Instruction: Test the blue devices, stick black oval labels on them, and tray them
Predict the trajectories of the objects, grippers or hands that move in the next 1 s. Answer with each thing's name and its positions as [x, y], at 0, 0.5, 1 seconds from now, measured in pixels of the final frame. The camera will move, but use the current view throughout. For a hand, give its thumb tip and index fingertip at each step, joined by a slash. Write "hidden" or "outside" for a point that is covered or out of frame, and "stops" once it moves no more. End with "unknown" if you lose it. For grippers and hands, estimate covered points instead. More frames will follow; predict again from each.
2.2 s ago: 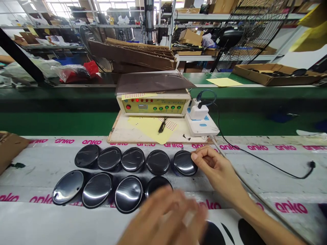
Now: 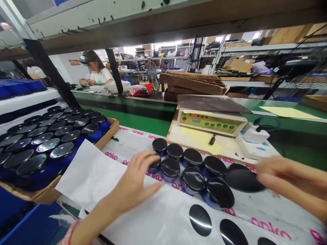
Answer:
black oval label: [182, 180] [152, 159] [152, 160]
left hand: [164, 186]/[162, 162] [158, 174]/[153, 153] [158, 174]/[152, 154]

